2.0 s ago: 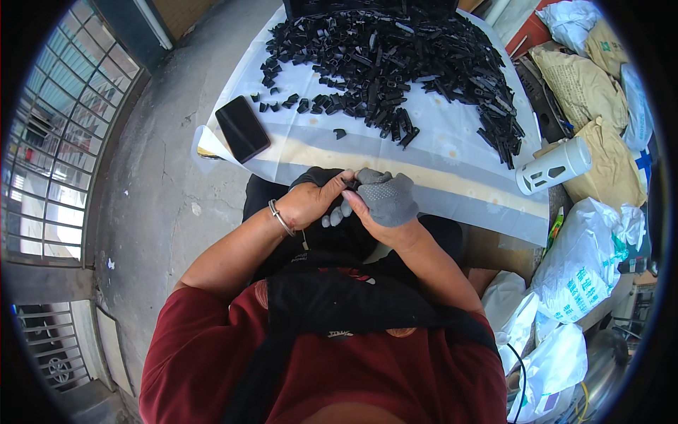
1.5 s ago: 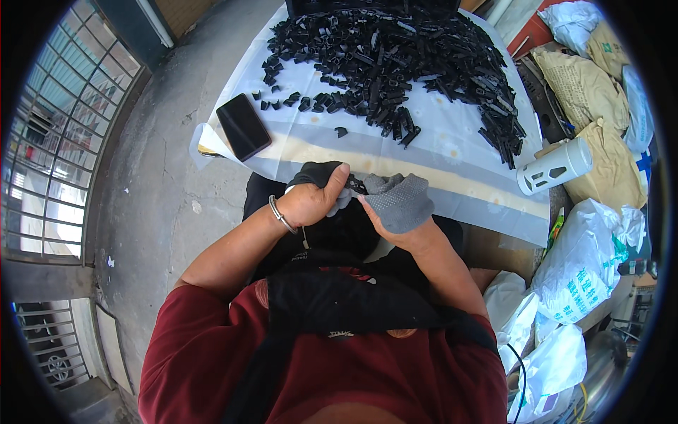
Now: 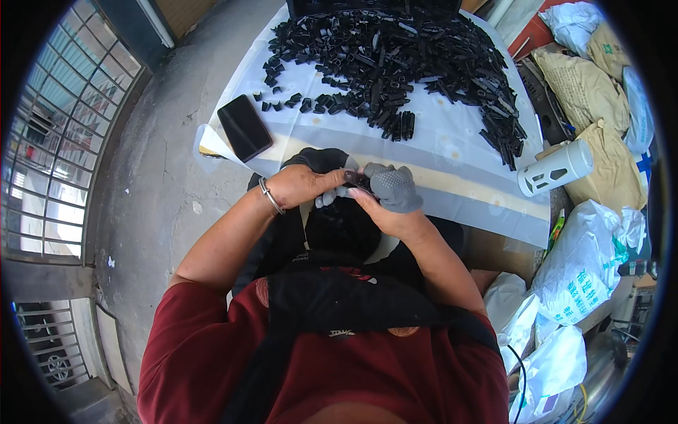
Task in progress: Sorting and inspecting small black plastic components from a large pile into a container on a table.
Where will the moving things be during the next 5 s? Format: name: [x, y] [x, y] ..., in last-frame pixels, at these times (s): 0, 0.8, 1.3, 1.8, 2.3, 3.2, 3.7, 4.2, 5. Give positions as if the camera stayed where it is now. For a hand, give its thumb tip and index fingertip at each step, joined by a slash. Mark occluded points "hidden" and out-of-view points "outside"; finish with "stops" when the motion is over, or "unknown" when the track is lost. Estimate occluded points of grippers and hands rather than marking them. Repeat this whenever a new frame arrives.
long black plastic clip: hidden hidden hidden [401, 144] [356, 171] [361, 180] [351, 188] hidden hidden
left hand: [350, 185]/[352, 177] [353, 169]/[347, 182] [329, 113]/[331, 105] [332, 122]/[329, 111] [349, 169]/[347, 168] [350, 162]/[342, 175] [350, 167]/[340, 178] [334, 163]/[336, 167] [346, 162]/[346, 176]
right hand: [352, 196]/[356, 176] [350, 193]/[356, 183] [419, 130]/[413, 121] [412, 153]/[414, 147] [364, 175]/[363, 161] [370, 193]/[377, 183] [355, 198]/[357, 183] [405, 141]/[409, 129] [365, 196]/[372, 185]

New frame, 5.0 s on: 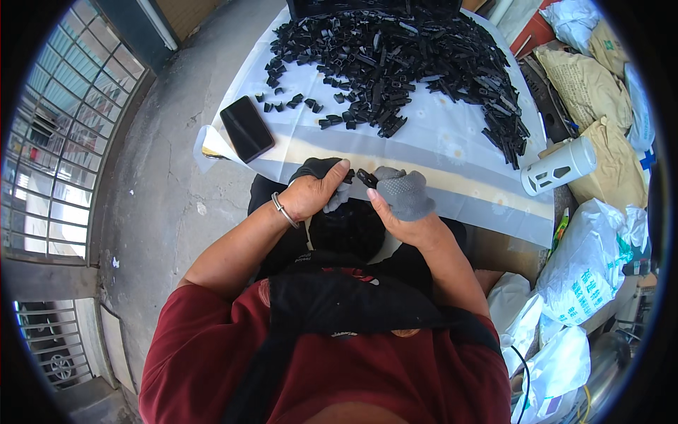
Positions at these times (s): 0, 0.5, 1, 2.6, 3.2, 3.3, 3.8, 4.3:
long black plastic clip: [367, 178] [364, 183] [355, 191] hidden hidden hidden hidden hidden
left hand: [348, 162]/[348, 176] [355, 161]/[346, 182] [355, 176]/[351, 184] [350, 160]/[357, 176] [348, 154]/[355, 179] [350, 156]/[354, 180] [332, 148]/[328, 143] [327, 137]/[329, 124]
right hand: [367, 196]/[374, 185] [371, 198]/[378, 191] [355, 201]/[354, 181] [359, 183]/[367, 174] [370, 192]/[377, 183] [370, 191]/[376, 182] [380, 166]/[383, 155] [394, 149]/[400, 145]

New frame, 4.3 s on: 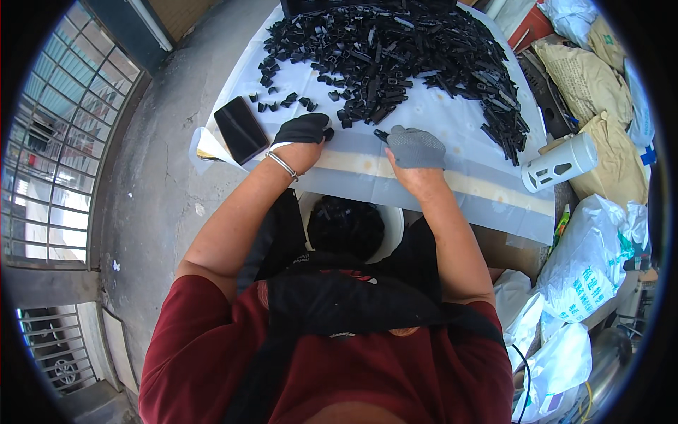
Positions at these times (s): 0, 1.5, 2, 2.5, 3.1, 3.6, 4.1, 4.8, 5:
long black plastic clip: [382, 136] [350, 182] hidden hidden hidden hidden hidden hidden hidden
long black plastic clip: hidden hidden hidden [416, 120] [352, 170] [358, 174] [347, 184] hidden hidden
small black plastic cap: hidden [331, 136] [330, 138] [330, 140] [347, 167] [348, 168] hidden hidden hidden
handful of black plastic clips: hidden hidden hidden hidden hidden hidden hidden [393, 76] [386, 109]
left hand: [323, 136]/[325, 123] [347, 167]/[345, 182] [330, 136]/[332, 131] [327, 142]/[322, 135] [349, 162]/[351, 178] [342, 155]/[346, 169] [345, 163]/[331, 168] [334, 138]/[338, 131] [331, 141]/[330, 131]
right hand: [392, 147]/[397, 143] [348, 193]/[355, 187] [379, 127]/[386, 124] [418, 131]/[418, 120] [351, 181]/[355, 169] [367, 184]/[375, 175] [355, 192]/[363, 185] [374, 86]/[379, 82] [366, 107]/[373, 103]

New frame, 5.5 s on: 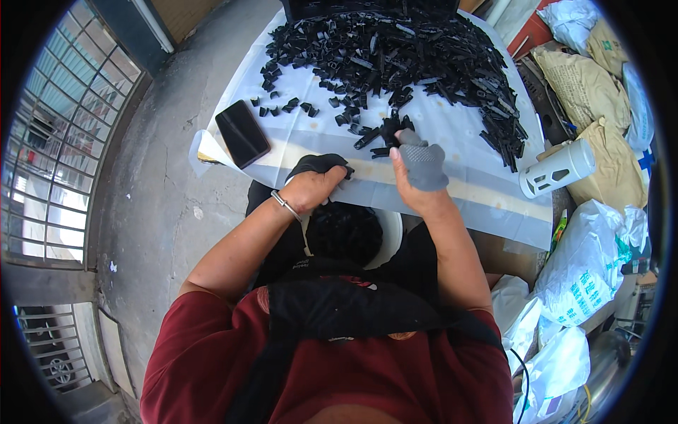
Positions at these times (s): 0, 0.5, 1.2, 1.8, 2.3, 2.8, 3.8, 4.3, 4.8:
long black plastic clip: hidden [364, 174] [361, 185] [357, 188] hidden hidden hidden hidden hidden
handful of small black plastic caps: hidden hidden hidden hidden hidden [303, 48] [329, 107] [346, 111] [346, 111]
left hand: [343, 171]/[344, 170] [346, 170]/[354, 184] [340, 164]/[346, 182] [346, 167]/[345, 185] [295, 113]/[288, 109] [318, 58]/[315, 50] [338, 93]/[327, 96] [333, 104]/[336, 101] [360, 65]/[368, 51]
right hand: [391, 152]/[396, 140] [362, 190]/[369, 172] [368, 196]/[373, 184] [362, 202]/[366, 195] [368, 190]/[372, 181] [395, 181]/[396, 177] [388, 167]/[396, 159] [423, 153]/[429, 149] [507, 114]/[510, 124]

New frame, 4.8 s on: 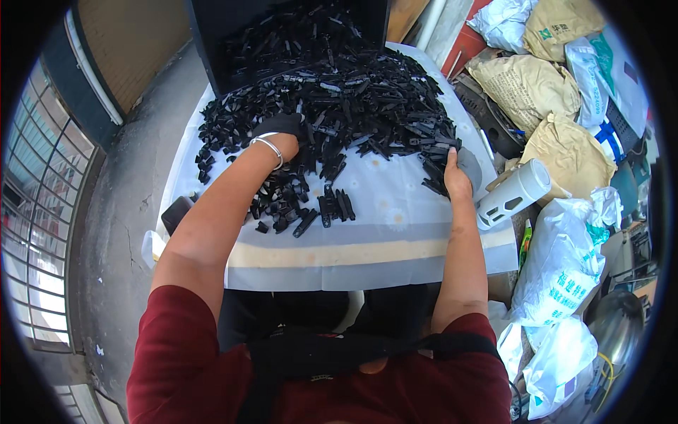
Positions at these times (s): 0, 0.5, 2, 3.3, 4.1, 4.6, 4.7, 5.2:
long black plastic clip: hidden hidden [305, 235] [296, 264] [296, 271] hidden hidden hidden
long black plastic clip: hidden hidden [306, 220] [306, 220] [306, 220] [303, 248] [303, 254] [300, 284]
left hand: [292, 135]/[299, 117] [346, 166]/[358, 148] [279, 226]/[271, 214] [273, 244]/[281, 256] [286, 255]/[289, 262] [281, 254]/[287, 249] [279, 255]/[286, 248] [291, 281]/[302, 259]
right hand: [451, 148]/[456, 156] [379, 153]/[385, 149] [310, 246]/[311, 225] [305, 278]/[308, 264] [303, 280]/[309, 269] [318, 221]/[317, 214] [321, 224]/[318, 216] [307, 291]/[295, 273]

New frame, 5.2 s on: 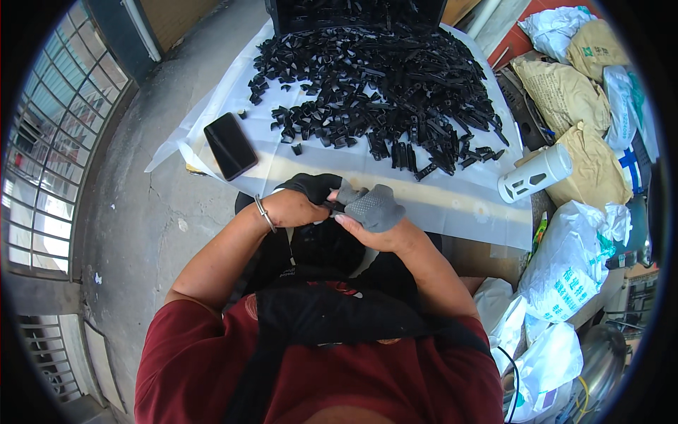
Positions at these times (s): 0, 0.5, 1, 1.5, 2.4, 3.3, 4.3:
long black plastic clip: [337, 207] [346, 220] [348, 193] [343, 204] [338, 217] hidden hidden
long black plastic clip: hidden hidden hidden hidden hidden [381, 149] [355, 181]
left hand: [326, 206]/[339, 188] [337, 229]/[341, 216] [330, 184]/[334, 200] [329, 185]/[330, 199] [338, 195]/[329, 196] [345, 148]/[336, 130] [341, 179]/[349, 184]
right hand: [342, 217]/[333, 196] [342, 232]/[337, 211] [346, 208]/[354, 193] [352, 213]/[361, 207] [344, 220]/[350, 204] [382, 157]/[381, 142] [351, 190]/[354, 185]

